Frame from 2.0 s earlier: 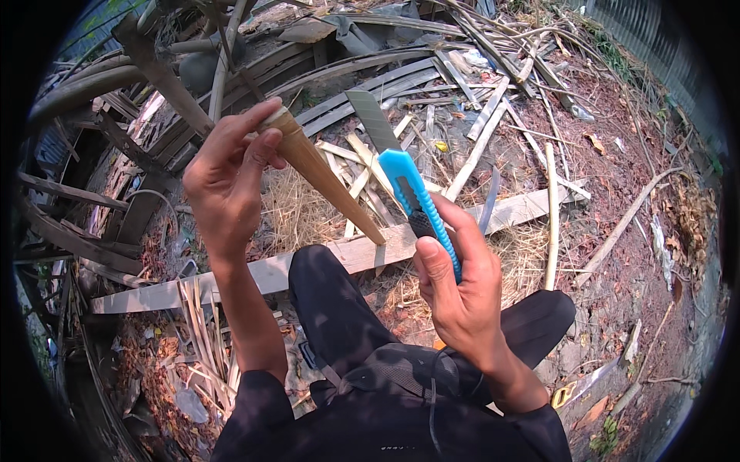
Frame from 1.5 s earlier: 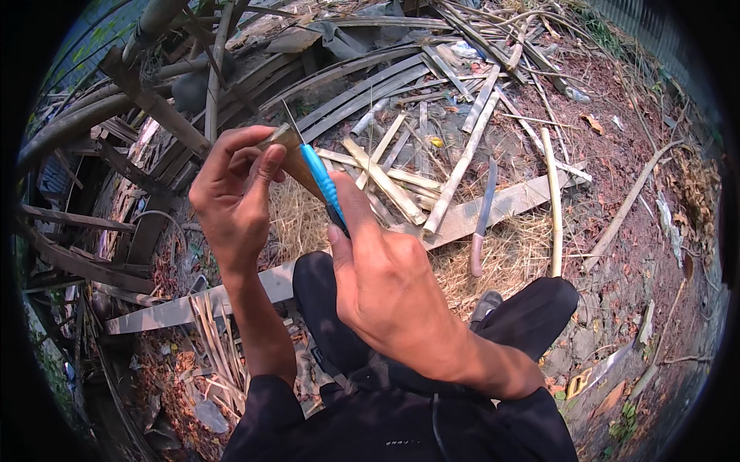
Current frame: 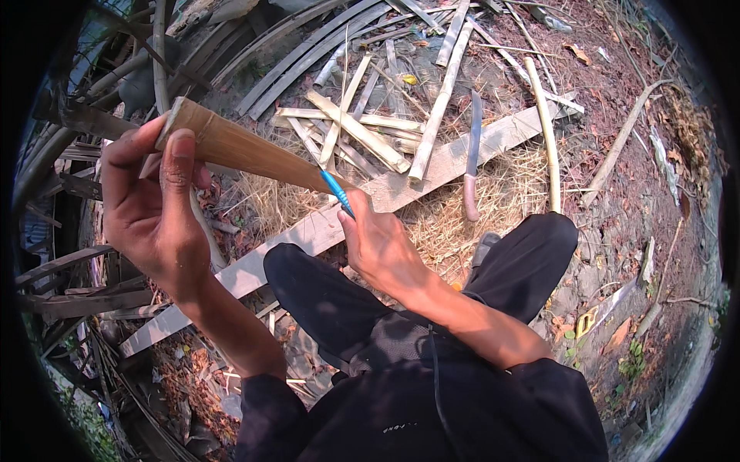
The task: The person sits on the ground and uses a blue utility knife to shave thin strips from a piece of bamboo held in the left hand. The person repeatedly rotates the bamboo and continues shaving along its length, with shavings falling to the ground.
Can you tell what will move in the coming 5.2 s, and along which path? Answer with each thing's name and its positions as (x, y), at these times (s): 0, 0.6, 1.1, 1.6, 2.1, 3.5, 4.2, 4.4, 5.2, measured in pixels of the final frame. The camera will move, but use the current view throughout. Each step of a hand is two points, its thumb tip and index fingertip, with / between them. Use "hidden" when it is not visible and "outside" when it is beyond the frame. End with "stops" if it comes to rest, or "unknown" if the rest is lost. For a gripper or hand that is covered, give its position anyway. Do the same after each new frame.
flat bamboo strip: (264, 157) (260, 176) (243, 173) (258, 177) (243, 216) (252, 187) (209, 183) (219, 186) (214, 176)
blue utility knife: (338, 192) (385, 241) (364, 205) (374, 207) (362, 202) (306, 175) hidden hidden hidden
left hand: (180, 137)/(160, 122) (160, 158)/(151, 145) (148, 165)/(135, 152) (145, 175)/(132, 162) (123, 244)/(121, 229) (192, 165)/(178, 150) (155, 154)/(147, 143) (147, 155)/(139, 140) (142, 159)/(134, 149)
right hand: (344, 223)/(356, 192) (393, 253)/(397, 249) (372, 220)/(377, 210) (378, 218)/(385, 215) (363, 212)/(369, 210) (310, 211)/(328, 200) unknown

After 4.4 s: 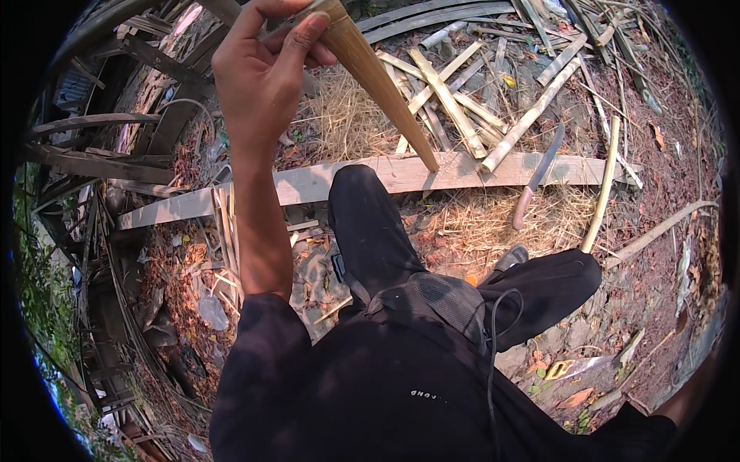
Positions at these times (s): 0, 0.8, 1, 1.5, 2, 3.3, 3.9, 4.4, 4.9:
flat bamboo strip: (382, 89) (377, 78) (382, 75) (394, 85) (419, 91) (420, 103) (380, 118) (394, 173) (415, 186)
blue utility knife: hidden hidden hidden (616, 114) (423, 140) (448, 195) (426, 171) (454, 206) (463, 179)
left hand: (321, 22)/(315, 6) (308, 24)/(300, 11) (315, 29)/(304, 13) (328, 49)/(318, 32) (345, 51)/(335, 34) (338, 69)/(323, 53) (289, 93)/(273, 87) (319, 164)/(303, 131) (361, 220)/(357, 197)

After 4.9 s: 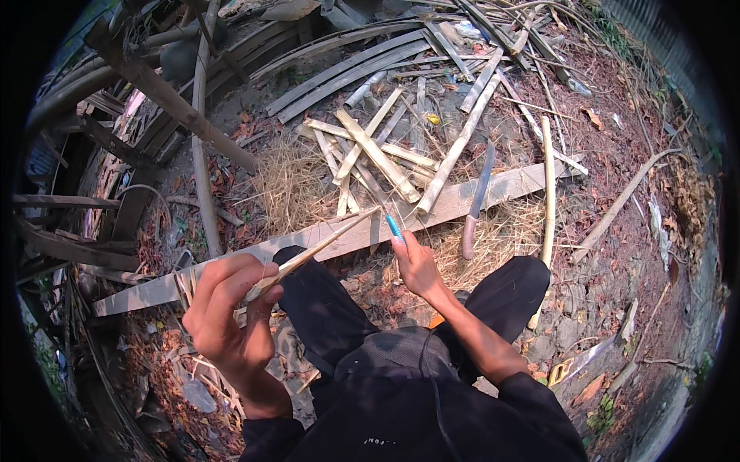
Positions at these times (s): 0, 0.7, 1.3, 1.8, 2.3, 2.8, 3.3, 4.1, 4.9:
flat bamboo strip: (314, 249) (318, 244) (311, 249) (300, 228) (300, 236) (298, 232) (284, 232) (302, 202) (314, 209)
blue utility knife: (394, 228) (380, 222) (386, 221) (381, 219) (383, 229) (384, 222) (383, 215) (304, 253) (366, 243)
left hand: (276, 288)/(262, 269) (268, 271)/(262, 261) (247, 279)/(238, 265) (224, 264)/(213, 248) (209, 276)/(201, 262) (221, 269)/(212, 254) (217, 271)/(207, 260) (235, 221)/(214, 218) (258, 227)/(239, 223)
right hand: (396, 240)/(400, 244) (380, 233)/(388, 233) (385, 227)/(392, 227) (381, 223)/(388, 227) (386, 227)/(388, 239) (385, 230)/(391, 229) (383, 222)/(387, 226) (308, 281)/(327, 272) (371, 269)/(384, 270)

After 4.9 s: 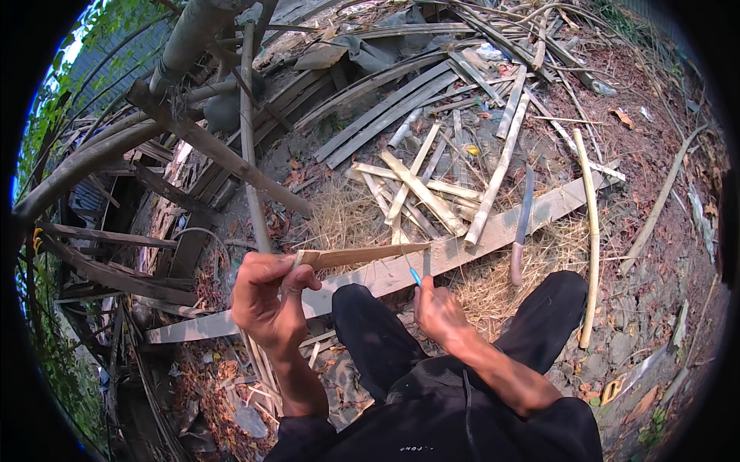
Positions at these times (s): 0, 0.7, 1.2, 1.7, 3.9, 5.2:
flat bamboo strip: (364, 254) (390, 240) (387, 244) (390, 243) (373, 252) (363, 244)
blue utility knife: (416, 277) (368, 280) (399, 274) (398, 269) (409, 267) (421, 261)
left hand: (320, 270)/(304, 267) (331, 250)/(319, 239) (333, 250)/(320, 240) (329, 249)/(316, 237) (293, 274)/(280, 265) (276, 270)/(263, 266)
right hand: (422, 300)/(434, 302) (377, 311)/(395, 302) (403, 301)/(417, 291) (397, 293)/(409, 283) (414, 280)/(421, 284) (425, 265)/(428, 279)

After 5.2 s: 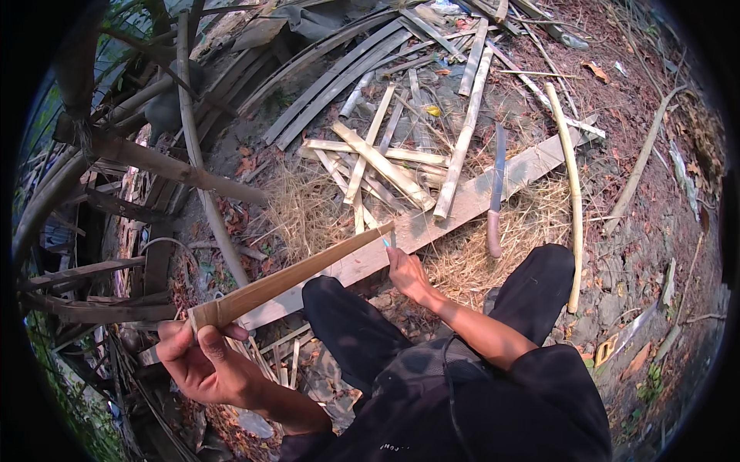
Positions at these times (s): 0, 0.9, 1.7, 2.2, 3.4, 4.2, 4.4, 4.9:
flat bamboo strip: (298, 273) (299, 290) (296, 275) (298, 278) (307, 289) (287, 282) (290, 274) (318, 284)
blue utility knife: (387, 244) (434, 254) (402, 241) (398, 241) (409, 240) (406, 221) (333, 258) (324, 293)
left hand: (202, 331)/(189, 324) (217, 344)/(205, 343) (204, 332)/(195, 333) (209, 342)/(199, 337) (217, 357)/(199, 346) (208, 326)/(198, 313) (230, 291)/(211, 281) (247, 286)/(228, 277)
right hand: (391, 250)/(397, 262) (434, 255)/(439, 268) (406, 248)/(411, 257) (403, 241)/(409, 252) (408, 240)/(415, 254) (408, 223)/(415, 238) (349, 277)/(357, 303) (329, 321)/(342, 312)

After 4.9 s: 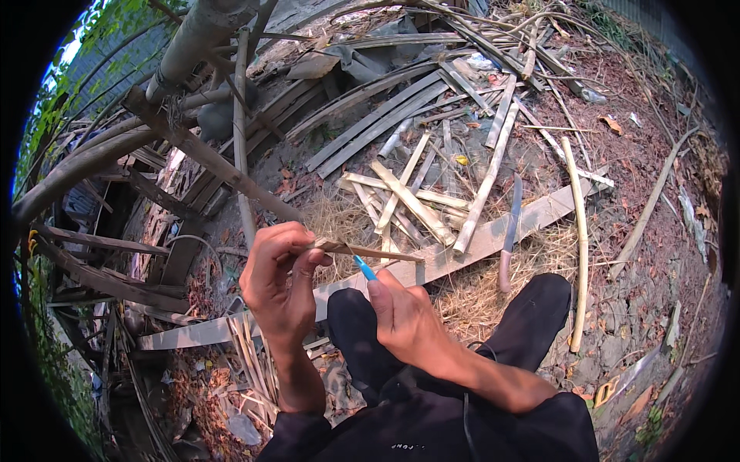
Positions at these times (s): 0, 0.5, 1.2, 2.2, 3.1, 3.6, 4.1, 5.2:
flat bamboo strip: (370, 252) (405, 267) (391, 247) (372, 237) (348, 246) (341, 241) (345, 239) (357, 250)
blue utility knife: (367, 270) (400, 290) (439, 286) (366, 271) (442, 292) (427, 279) (388, 256) (437, 288)
left hand: (316, 249)/(308, 235) (358, 245)/(342, 232) (326, 234)/(317, 223) (294, 235)/(281, 222) (258, 237)/(256, 230) (254, 233)/(248, 225) (273, 233)/(265, 226) (267, 248)/(260, 240)
right hand: (369, 290)/(376, 290) (413, 289)/(406, 331) (441, 288)/(443, 301) (378, 284)/(384, 292) (440, 296)/(443, 305) (425, 280)/(415, 281) (385, 275)/(390, 267) (442, 298)/(445, 301)

